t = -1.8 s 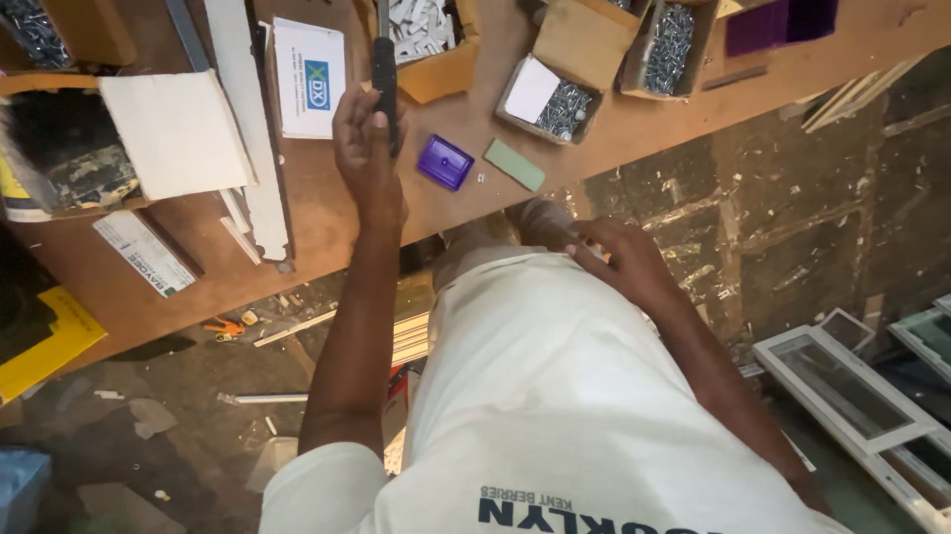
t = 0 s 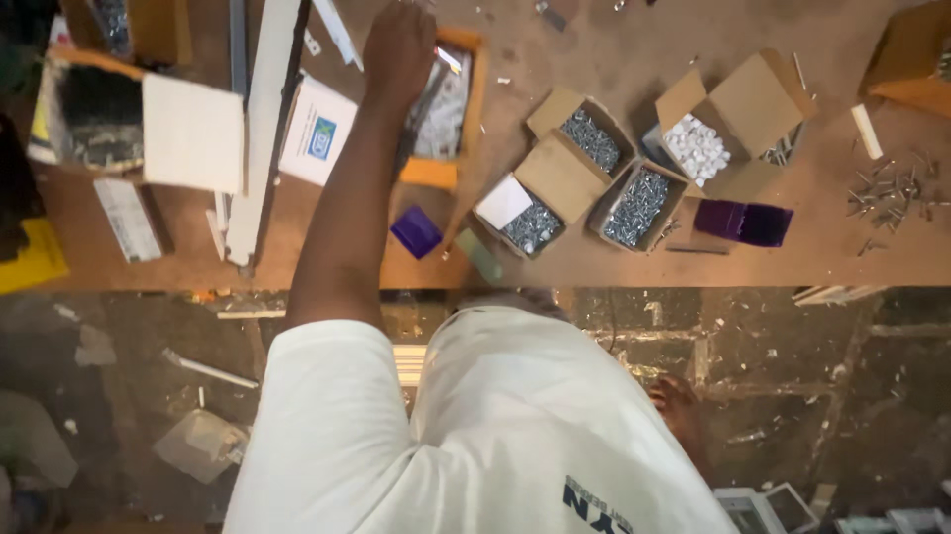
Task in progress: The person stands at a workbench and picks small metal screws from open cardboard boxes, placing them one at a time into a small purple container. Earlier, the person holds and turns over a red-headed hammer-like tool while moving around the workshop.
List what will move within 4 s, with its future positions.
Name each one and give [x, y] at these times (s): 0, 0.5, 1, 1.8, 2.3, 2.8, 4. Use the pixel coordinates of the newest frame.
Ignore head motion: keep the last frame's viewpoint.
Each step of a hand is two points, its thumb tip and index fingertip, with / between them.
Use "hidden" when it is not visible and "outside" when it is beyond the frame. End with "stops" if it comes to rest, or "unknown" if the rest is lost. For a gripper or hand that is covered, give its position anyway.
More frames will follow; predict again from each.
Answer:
right hand: [661, 374]/[656, 363] [629, 394]/[632, 380] [633, 367]/[630, 363] [690, 288]/[677, 282] unknown

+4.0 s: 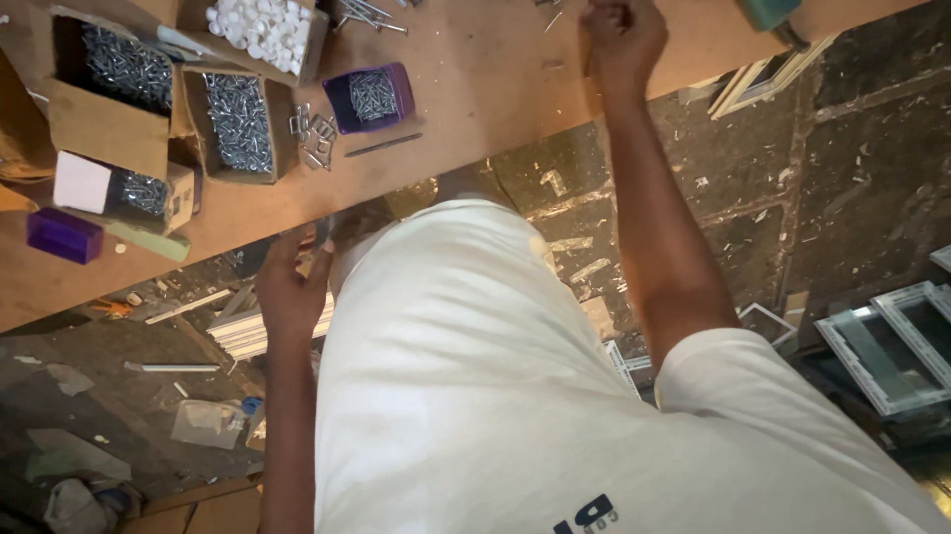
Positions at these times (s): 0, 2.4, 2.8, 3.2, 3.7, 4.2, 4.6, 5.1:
left hand: [329, 245]/[310, 224] [339, 263]/[323, 238] [364, 252]/[345, 224] [342, 287]/[327, 282] [327, 283]/[316, 275] [292, 282]/[284, 276] [281, 238]/[277, 233] [288, 234]/[284, 222]

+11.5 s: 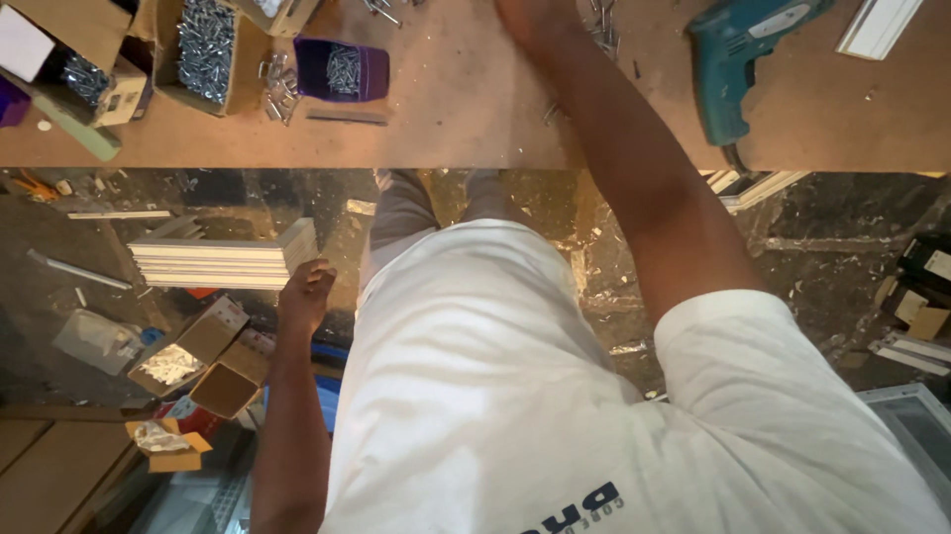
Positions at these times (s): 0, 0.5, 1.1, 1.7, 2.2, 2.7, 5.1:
bunch of loose short screws: hidden hidden [578, 24] [575, 24] [577, 19] [527, 42] [606, 32]
left hand: [332, 274]/[323, 263] [338, 281]/[330, 272] [339, 279]/[331, 269] [330, 274]/[323, 262] [326, 280]/[318, 268] [326, 290]/[318, 278] [354, 287]/[345, 278]

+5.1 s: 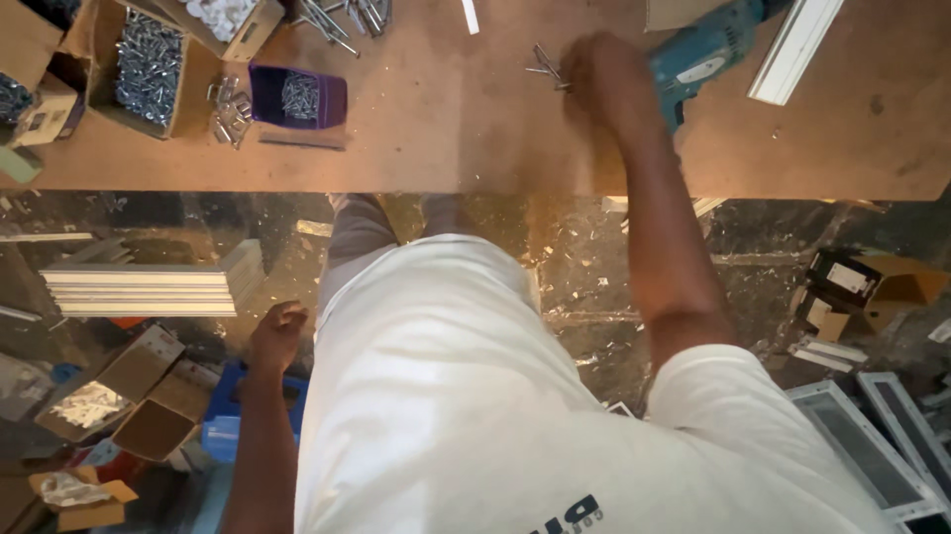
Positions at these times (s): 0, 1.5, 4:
left hand: [306, 311]/[296, 302] [294, 282]/[285, 272] [317, 230]/[304, 208]
right hand: [574, 64]/[571, 57] [547, 40]/[551, 11] outside

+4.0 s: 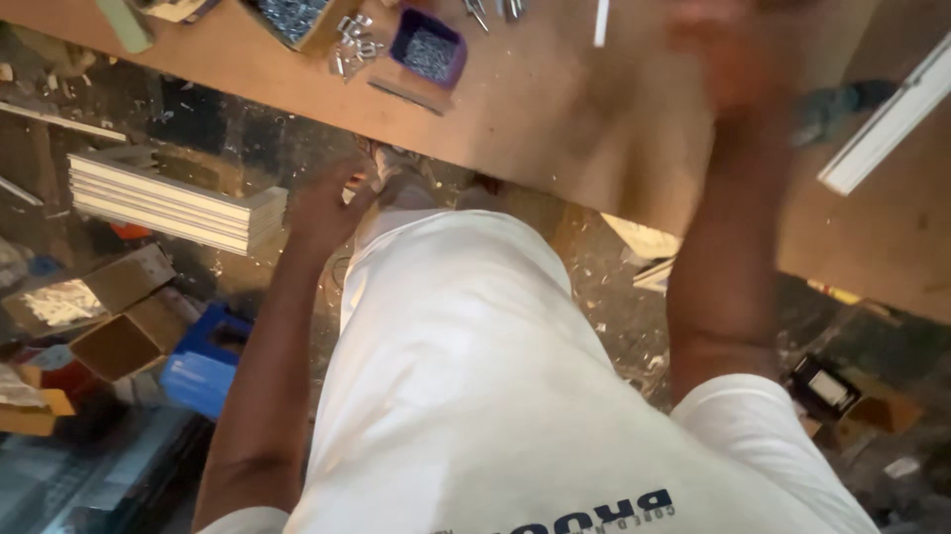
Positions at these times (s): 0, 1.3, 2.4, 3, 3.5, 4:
short white plastic strip: [602, 21] [602, 21] [602, 21] outside outside [538, 35]
left hand: [374, 190]/[367, 166] [297, 173]/[290, 161] [324, 257]/[318, 245] [320, 256]/[314, 245] [320, 258]/[312, 248] [324, 215]/[316, 205]
right hand: [706, 24]/outside [503, 33]/outside unknown

